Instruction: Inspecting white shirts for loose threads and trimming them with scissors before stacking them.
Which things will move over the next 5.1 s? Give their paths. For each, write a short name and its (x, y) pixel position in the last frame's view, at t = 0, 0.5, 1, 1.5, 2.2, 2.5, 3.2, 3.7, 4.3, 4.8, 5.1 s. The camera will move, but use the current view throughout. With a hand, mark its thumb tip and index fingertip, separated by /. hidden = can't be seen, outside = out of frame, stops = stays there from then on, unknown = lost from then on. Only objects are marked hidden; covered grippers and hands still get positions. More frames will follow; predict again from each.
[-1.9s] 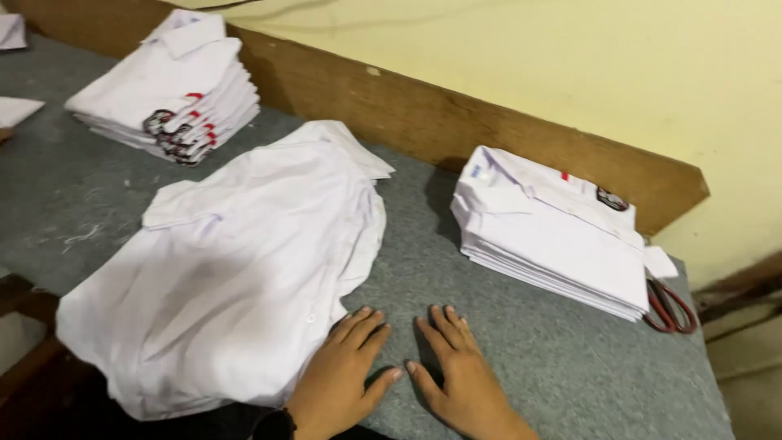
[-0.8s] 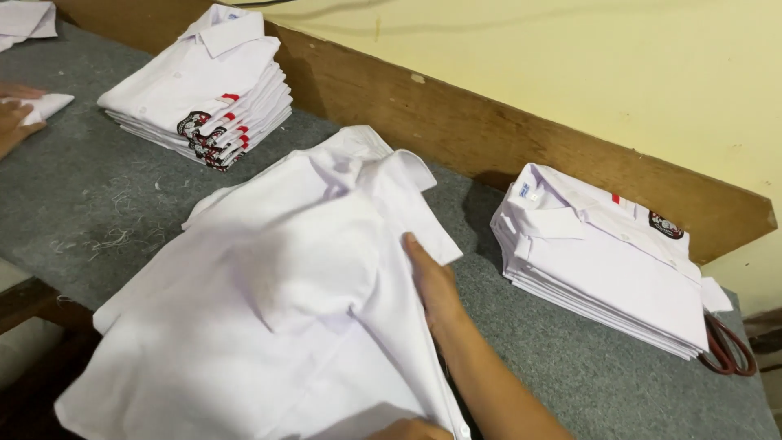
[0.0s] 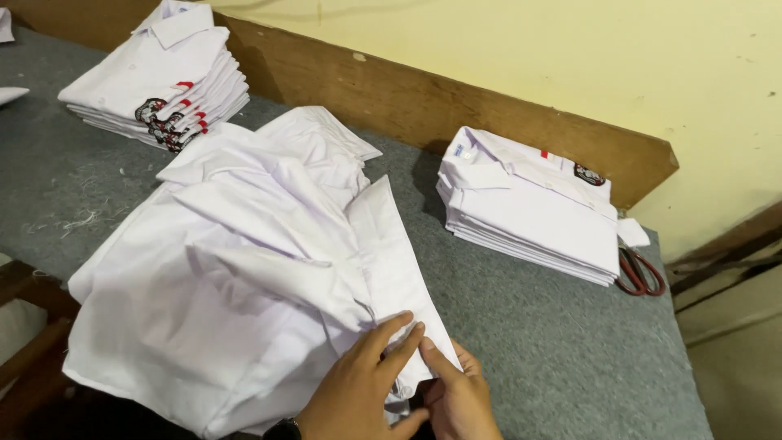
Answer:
white collared shirt: (257, 306) (329, 387) (334, 429) (397, 410) (529, 430) (525, 397) (490, 370) (515, 369) (502, 373) (492, 373) (490, 372)
left hand: (423, 416)/(420, 327) outside/(525, 408) (345, 403)/(325, 401) (276, 298)/(296, 288) (433, 332)/(432, 280) (425, 307)/(430, 264) (434, 254)/(406, 258) (523, 367)/(530, 318) (531, 357)/(545, 332) (534, 399)/(535, 332) (533, 400)/(532, 334)
right hand: (423, 340)/(416, 331) (483, 374)/(506, 312) (511, 411)/(489, 375) (600, 358)/(582, 330) (691, 434)/(683, 369) (668, 389)/(672, 337) (614, 331)/(628, 340) (572, 344)/(566, 329) (554, 356)/(548, 330) (539, 386)/(529, 373) (540, 371)/(542, 374)

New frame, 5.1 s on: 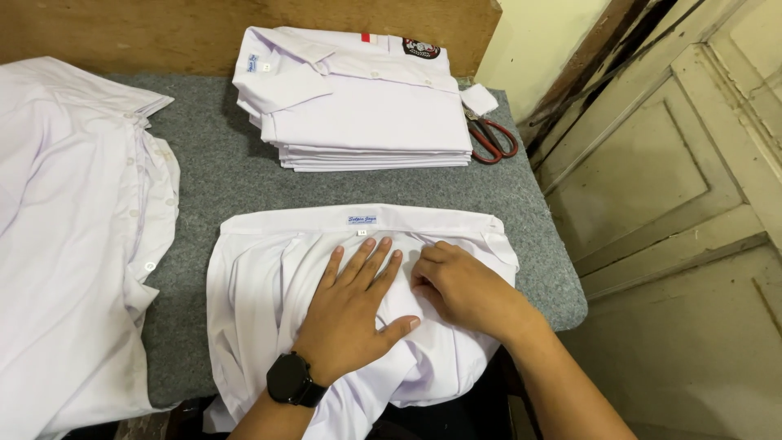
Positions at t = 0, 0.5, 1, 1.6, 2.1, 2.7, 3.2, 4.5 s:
white collared shirt: (360, 318) (358, 313) (356, 315) (357, 312) (347, 314) (361, 313) (358, 337) (301, 304)
left hand: (416, 320)/(399, 255) (416, 319)/(398, 254) (415, 321)/(399, 256) (417, 318)/(400, 252) (425, 315)/(414, 263) (350, 300)/(329, 261) (247, 357)/(216, 372) (471, 311)/(456, 257)
right hand: (417, 288)/(421, 290) (495, 229)/(496, 236) (415, 288)/(412, 285) (568, 203)/(592, 176) (400, 227)/(394, 221) (542, 268)/(538, 252) (502, 280)/(507, 285) (469, 310)/(472, 271)

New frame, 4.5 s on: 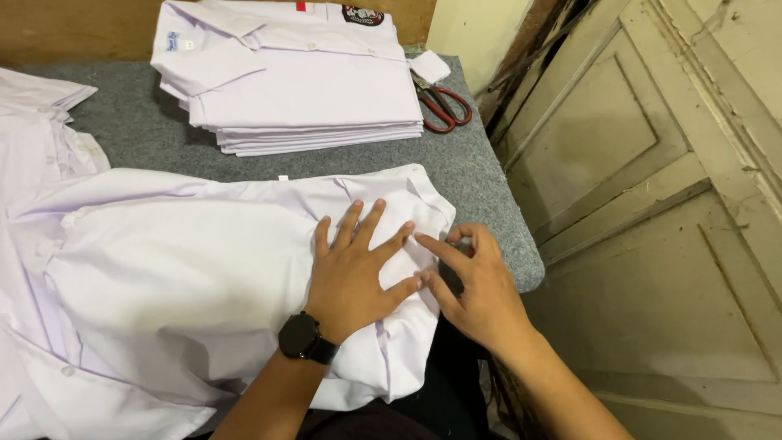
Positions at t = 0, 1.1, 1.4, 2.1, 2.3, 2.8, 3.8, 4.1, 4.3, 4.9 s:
white collared shirt: (238, 287) (239, 284) (237, 281) (239, 286) (239, 283) (245, 277) (231, 251) (231, 257) (237, 267) (244, 262)
red-handled scissors: (437, 103) (437, 103) (437, 103) (437, 103) (437, 103) (437, 103) (440, 112) (496, 196) (510, 301) (473, 290)
left hand: (426, 279)/(410, 227) (430, 289)/(409, 227) (413, 269)/(406, 238) (412, 273)/(402, 239) (413, 273)/(403, 243) (408, 241)/(408, 246) (408, 243)/(411, 245) (405, 242)/(407, 246) (408, 239)/(408, 244) (407, 234)/(408, 240)
right hand: (425, 278)/(427, 239) (442, 254)/(438, 264) (440, 259)/(441, 253) (414, 240)/(418, 246) (416, 237)/(420, 243) (434, 222)/(429, 235) (452, 131)/(463, 124) (497, 213)/(497, 188) (505, 321)/(496, 282) (467, 310)/(475, 268)

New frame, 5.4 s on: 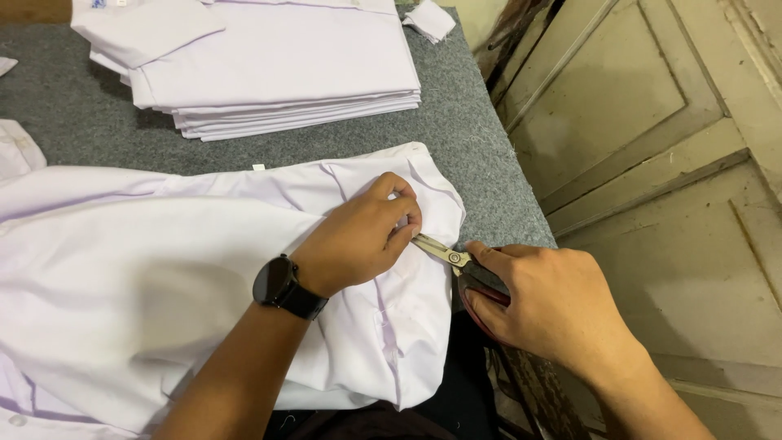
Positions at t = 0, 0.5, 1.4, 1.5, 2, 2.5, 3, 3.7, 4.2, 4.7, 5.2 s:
white collared shirt: (214, 287) (205, 283) (205, 285) (206, 284) (208, 286) (190, 283) (163, 312) (167, 307) (176, 300) (184, 300) (182, 304)
red-handled scissors: (474, 270) (468, 256) (463, 256) (461, 254) (481, 276) (501, 267) (329, 255) (322, 252) (343, 243) (348, 237) (343, 246)
left hand: (412, 227)/(412, 231) (431, 228)/(423, 236) (434, 227)/(426, 233) (433, 227)/(426, 234) (423, 211)/(424, 229) (371, 227)/(369, 242) (299, 269)/(303, 280) (283, 260)/(302, 277) (306, 242)/(326, 256) (309, 261)/(314, 206) (301, 249)/(307, 254)
right hand: (473, 294)/(473, 245) (466, 283)/(464, 234) (454, 279)/(455, 230) (452, 279)/(455, 229) (467, 307)/(479, 248) (458, 274)/(474, 248) (326, 272)/(332, 237) (324, 276)/(320, 236) (328, 254)/(335, 224) (332, 248)/(339, 217) (329, 260)/(331, 223)

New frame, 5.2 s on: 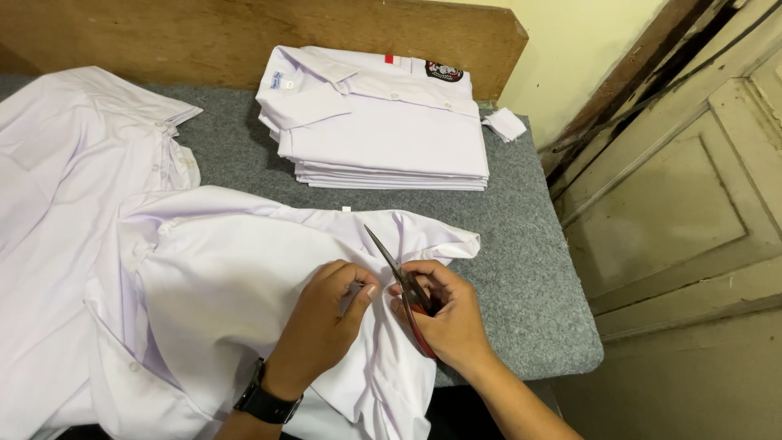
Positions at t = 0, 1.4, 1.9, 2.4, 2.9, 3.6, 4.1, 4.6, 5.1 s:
white collared shirt: (271, 309) (270, 294) (269, 292) (270, 292) (267, 293) (268, 295) (268, 294) (268, 296) (270, 302)
red-handled scissors: (409, 291) (474, 307) (452, 303) (447, 301) (441, 296) stops
left hand: (372, 286)/(374, 293) (387, 264)/(391, 273) (394, 271)/(395, 285) (399, 266)/(400, 282) (401, 265)/(403, 283) (401, 266)/(406, 283) (403, 269)/(407, 283) (405, 269)/(407, 285) (362, 240)/(367, 253)
right hand: (389, 302)/(398, 271) (458, 347)/(458, 321) (440, 337)/(436, 300) (439, 329)/(433, 292) (437, 326)/(431, 291) (430, 325)/(431, 293) (427, 326)/(432, 296) stops

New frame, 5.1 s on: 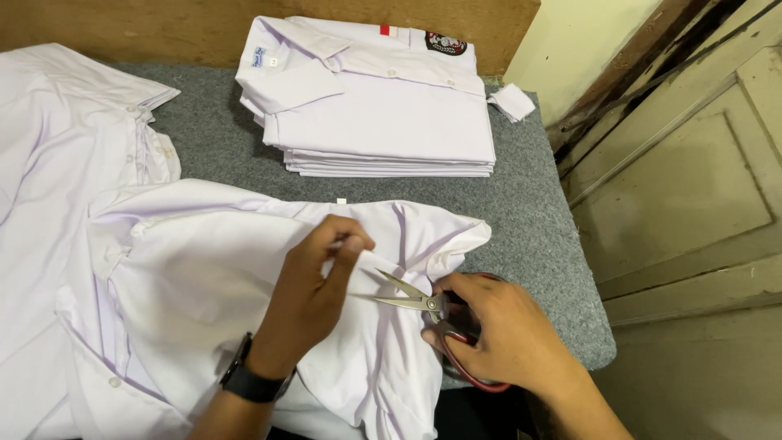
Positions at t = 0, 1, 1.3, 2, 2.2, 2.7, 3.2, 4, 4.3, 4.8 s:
white collared shirt: (259, 302) (259, 302) (259, 302) (259, 302) (259, 302) (278, 316) (277, 312) (277, 313) (278, 316) (276, 324)
red-handled scissors: (446, 313) (522, 286) (509, 288) (523, 325) stops
left hand: (358, 243)/(364, 255) (374, 298)/(383, 303) (372, 300)/(382, 305) (398, 337)/(405, 337) (387, 329)/(385, 320) (445, 361)/(416, 311) (383, 273)/(372, 307) (359, 341)/(363, 345) (354, 335)/(357, 356) (406, 352)/(415, 365)
right hand: (426, 336)/(437, 301) (519, 305)/(530, 271) (504, 305)/(519, 265) (424, 349)/(424, 338) (533, 286)/(540, 311) (447, 322)/(485, 341) (419, 315)/(416, 300) (420, 314)/(425, 319) (460, 330)/(494, 352) (422, 360)/(423, 373)

